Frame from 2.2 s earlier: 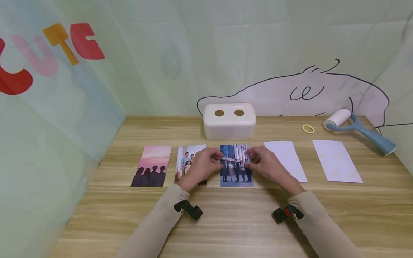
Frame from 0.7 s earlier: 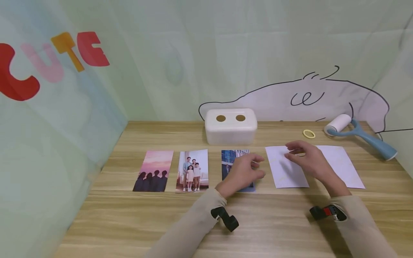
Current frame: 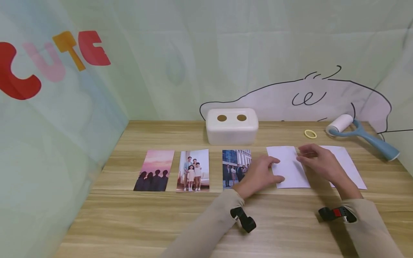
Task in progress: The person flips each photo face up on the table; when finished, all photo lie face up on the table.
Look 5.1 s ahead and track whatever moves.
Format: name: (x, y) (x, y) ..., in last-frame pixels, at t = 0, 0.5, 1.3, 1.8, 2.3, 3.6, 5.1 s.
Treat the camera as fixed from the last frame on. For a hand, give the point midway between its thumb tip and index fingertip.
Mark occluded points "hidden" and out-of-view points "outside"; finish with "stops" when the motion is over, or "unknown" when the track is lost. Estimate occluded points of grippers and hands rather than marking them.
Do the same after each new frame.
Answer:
autumn forest photo: (288, 166) (288, 166) (289, 167) (290, 163) (290, 165) (281, 165) (281, 154)
left hand: (273, 169) (275, 174) (276, 174) (275, 171) (275, 174) (276, 158) (266, 153)
right hand: (289, 153) (290, 156) (290, 155) (294, 157) (292, 157) (276, 157) (278, 154)

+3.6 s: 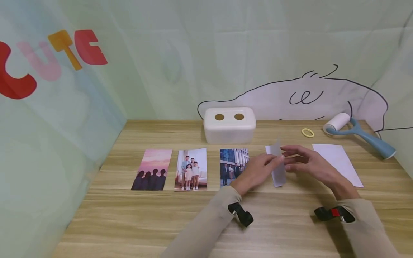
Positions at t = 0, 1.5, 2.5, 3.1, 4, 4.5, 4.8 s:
autumn forest photo: (278, 163) (278, 153) (280, 154) (281, 159) (281, 166) stops
left hand: (273, 157) (263, 152) (258, 149) (258, 157) (258, 163) stops
right hand: (273, 156) (276, 153) (282, 151) (281, 154) (281, 159) stops

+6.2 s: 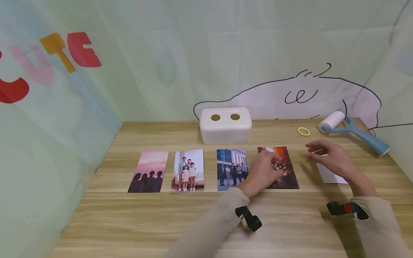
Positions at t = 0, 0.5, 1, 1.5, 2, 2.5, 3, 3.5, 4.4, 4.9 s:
left hand: (273, 166) (303, 169) (317, 170) (317, 171) (318, 174) (317, 176) (318, 176) (318, 174) (317, 157) (314, 151)
right hand: (298, 150) (320, 150) (332, 154) (334, 156) (334, 157) (336, 156) (340, 156) (340, 157) (323, 148) (317, 148)

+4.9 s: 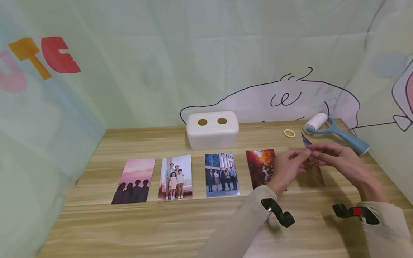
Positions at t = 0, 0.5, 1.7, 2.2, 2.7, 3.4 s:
blue sunset photo: (314, 158) (314, 156) (315, 164) (313, 167) stops
left hand: (300, 152) (294, 156) (290, 162) (289, 165) stops
right hand: (302, 149) (305, 149) (313, 155) (310, 159) (308, 160) (311, 157)

